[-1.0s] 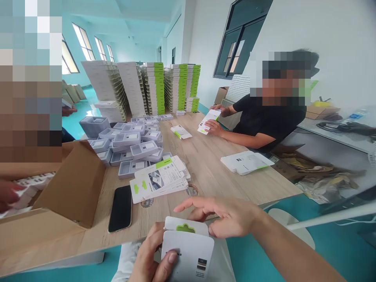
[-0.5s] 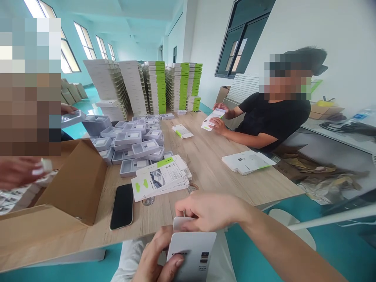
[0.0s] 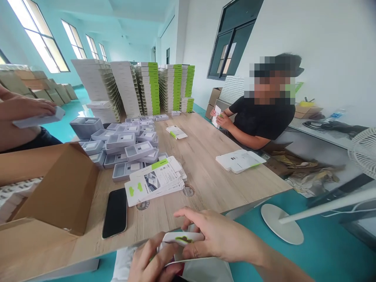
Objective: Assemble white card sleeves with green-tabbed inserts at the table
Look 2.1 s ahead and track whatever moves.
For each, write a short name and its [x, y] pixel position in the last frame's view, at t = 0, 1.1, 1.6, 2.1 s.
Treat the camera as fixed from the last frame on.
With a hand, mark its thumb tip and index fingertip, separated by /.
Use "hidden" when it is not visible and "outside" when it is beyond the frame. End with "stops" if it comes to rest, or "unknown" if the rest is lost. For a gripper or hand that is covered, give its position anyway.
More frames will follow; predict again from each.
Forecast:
white card sleeve with green hang tab: [187, 257] [182, 253] [176, 245] [180, 258]
right hand: [181, 259]/[172, 217] [198, 260]/[180, 234] [196, 224]/[185, 215] [182, 239]/[188, 236]

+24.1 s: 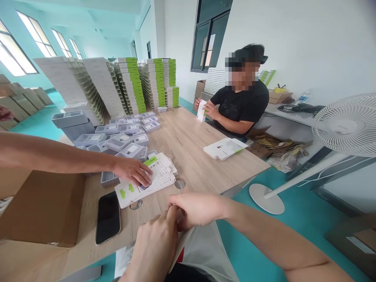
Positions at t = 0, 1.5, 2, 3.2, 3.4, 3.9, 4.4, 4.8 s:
white card sleeve with green hang tab: [179, 239] [174, 232] [174, 247] [163, 239] [164, 239] [162, 239] [164, 246] [162, 246]
left hand: [177, 220]/[174, 208] [178, 210]/[176, 226] [174, 213]/[172, 218] [149, 222]/[154, 222] [148, 225]/[153, 223] [144, 224]/[151, 221] [146, 227]/[151, 214] [151, 223]/[157, 223]
right hand: [182, 232]/[172, 218] [184, 199]/[176, 201] [172, 215]/[180, 221] [170, 211]/[174, 227] [169, 212]/[174, 228] [166, 218]/[163, 210] [165, 217]/[166, 224] [166, 216]/[162, 224]

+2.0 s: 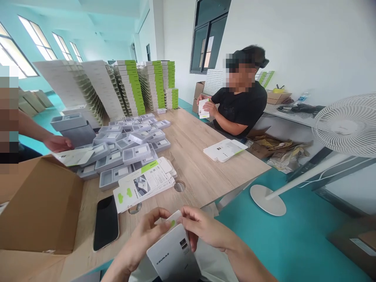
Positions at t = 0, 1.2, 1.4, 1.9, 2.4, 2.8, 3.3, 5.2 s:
white card sleeve with green hang tab: [173, 254] [162, 245] [163, 245] [161, 245] [163, 252] [161, 253] [158, 254] [159, 224]
left hand: [173, 218]/[172, 223] [148, 227]/[152, 226] [147, 231]/[152, 228] [143, 230]/[150, 226] [145, 232]/[150, 218] [150, 228]/[156, 228] [144, 224]/[148, 235] [138, 219]/[150, 213]
right hand: [171, 219]/[179, 226] [169, 215]/[173, 232] [169, 216]/[173, 233] [165, 222]/[162, 214] [165, 222]/[165, 229] stops

